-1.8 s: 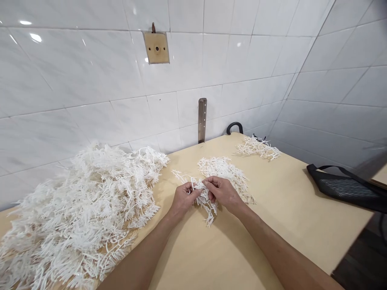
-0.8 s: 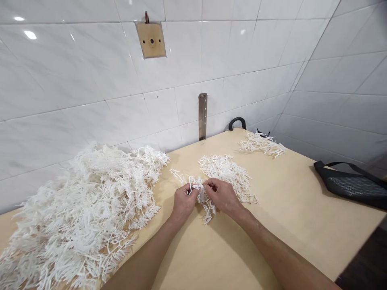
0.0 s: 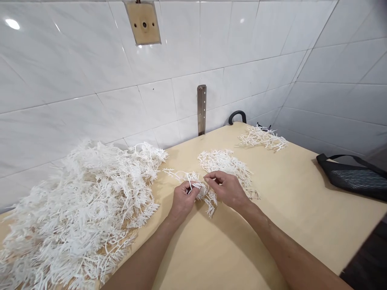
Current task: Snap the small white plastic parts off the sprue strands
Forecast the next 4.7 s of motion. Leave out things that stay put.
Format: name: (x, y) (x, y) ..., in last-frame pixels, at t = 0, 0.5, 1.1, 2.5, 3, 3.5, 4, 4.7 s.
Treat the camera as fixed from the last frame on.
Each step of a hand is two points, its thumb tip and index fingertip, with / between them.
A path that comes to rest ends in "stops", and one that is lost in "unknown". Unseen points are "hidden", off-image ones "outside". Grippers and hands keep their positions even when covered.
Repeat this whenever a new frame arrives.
left hand: (200, 187)/(202, 187) (198, 188)/(201, 188) (198, 186)/(199, 192) (198, 186)/(202, 188) (196, 188)/(197, 195) (195, 188)/(196, 195) (200, 191)/(200, 198) (202, 190)/(198, 200)
right hand: (209, 178)/(206, 179) (206, 184)/(202, 186) (205, 184)/(203, 187) (205, 181)/(201, 182) (205, 184)/(202, 186) (205, 185)/(202, 187) (220, 171)/(220, 169) (207, 186)/(205, 190)

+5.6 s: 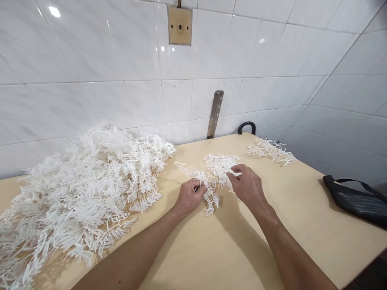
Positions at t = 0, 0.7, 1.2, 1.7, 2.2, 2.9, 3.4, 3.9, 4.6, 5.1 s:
left hand: (205, 187)/(201, 196) (204, 188)/(200, 196) (204, 191)/(200, 198) (204, 188)/(201, 196) (207, 188)/(200, 197) (206, 190)/(202, 198) (207, 183)/(206, 190) (204, 177)/(202, 187) (208, 182)/(203, 189) (208, 182)/(202, 188)
right hand: (229, 173)/(229, 171) (211, 185)/(206, 186) (212, 185)/(211, 189) (225, 174)/(224, 174) (209, 185)/(206, 188) (212, 188)/(209, 193) (229, 171)/(229, 173) (211, 183)/(209, 184) (213, 183)/(212, 180) (214, 177)/(211, 181)

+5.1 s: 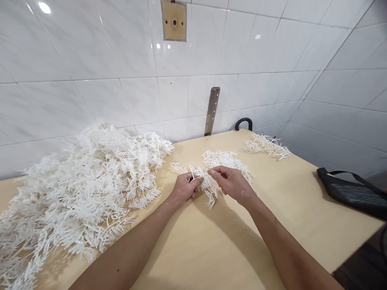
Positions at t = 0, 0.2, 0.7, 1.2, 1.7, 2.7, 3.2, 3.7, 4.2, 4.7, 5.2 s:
left hand: (206, 177)/(200, 183) (205, 177)/(200, 183) (208, 181)/(203, 188) (204, 175)/(201, 180) (203, 174)/(200, 180) (204, 175)/(199, 183) (203, 178)/(199, 184) (203, 174)/(199, 183) (202, 175)/(200, 182) (203, 175)/(197, 183) (199, 172)/(196, 180)
right hand: (211, 173)/(209, 176) (210, 176)/(208, 179) (215, 176)/(212, 179) (212, 172)/(210, 175) (206, 177)/(206, 178) (209, 176)/(208, 179) (219, 172)/(217, 174) (207, 175)/(205, 179) (207, 178)/(206, 181) (223, 167)/(220, 166) (206, 191)/(202, 190)

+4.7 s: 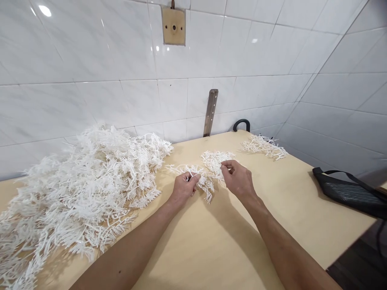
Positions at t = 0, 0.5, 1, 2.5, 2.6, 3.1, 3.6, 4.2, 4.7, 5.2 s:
right hand: (222, 168)/(219, 167) (206, 191)/(202, 190) (207, 185)/(205, 188) (205, 178)/(204, 181) (206, 179)/(204, 181) (221, 171)/(218, 172) (204, 177)/(205, 183) (205, 179)/(204, 182) (207, 180)/(204, 182) (227, 167)/(228, 164)

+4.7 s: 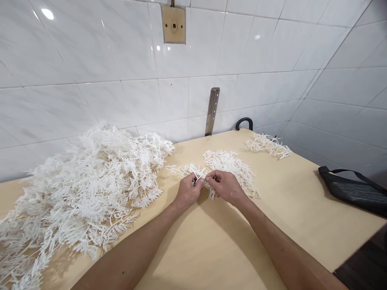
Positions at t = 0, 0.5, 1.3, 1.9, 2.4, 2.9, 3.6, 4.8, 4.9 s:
white plastic sprue strand with small parts: (204, 179) (205, 178) (202, 179) (203, 179) (205, 179) (201, 177) (202, 178) (207, 190) (210, 185)
left hand: (204, 178)/(200, 186) (203, 175)/(199, 181) (205, 176)/(202, 179) (204, 175)/(200, 184) (205, 173)/(198, 183) (203, 171)/(197, 180) (207, 175)/(201, 183) (195, 173)/(199, 180) (188, 163)/(199, 170)
right hand: (208, 179)/(206, 181) (229, 166)/(229, 163) (205, 179)/(205, 184) (204, 182)/(205, 186) (213, 174)/(213, 177) (203, 178)/(202, 180) (206, 182)/(207, 187) (207, 176)/(208, 184) (210, 171)/(210, 179)

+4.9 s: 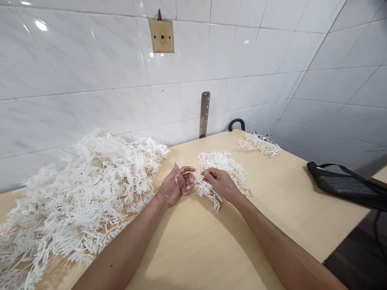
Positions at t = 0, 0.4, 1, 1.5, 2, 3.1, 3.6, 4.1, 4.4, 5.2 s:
white plastic sprue strand with small parts: (203, 186) (205, 183) (206, 181) (203, 183) (199, 186) (196, 188) (196, 190) (199, 192) stops
left hand: (181, 166)/(192, 172) (200, 180)/(198, 173) (201, 182)/(198, 183) (188, 172)/(188, 177) (193, 170)/(197, 174) (192, 182)/(191, 174) (188, 187)/(191, 178) (192, 173)/(189, 178) (197, 181)/(197, 178) (198, 181)/(194, 180)
right hand: (203, 173)/(204, 180) (206, 169)/(204, 174) (208, 167)/(207, 171) (206, 169)/(205, 177) (201, 180)/(194, 176) (206, 172)/(204, 163) (205, 172)/(203, 173) (207, 169)/(208, 175) (206, 169)/(208, 176) (204, 170)/(202, 174)

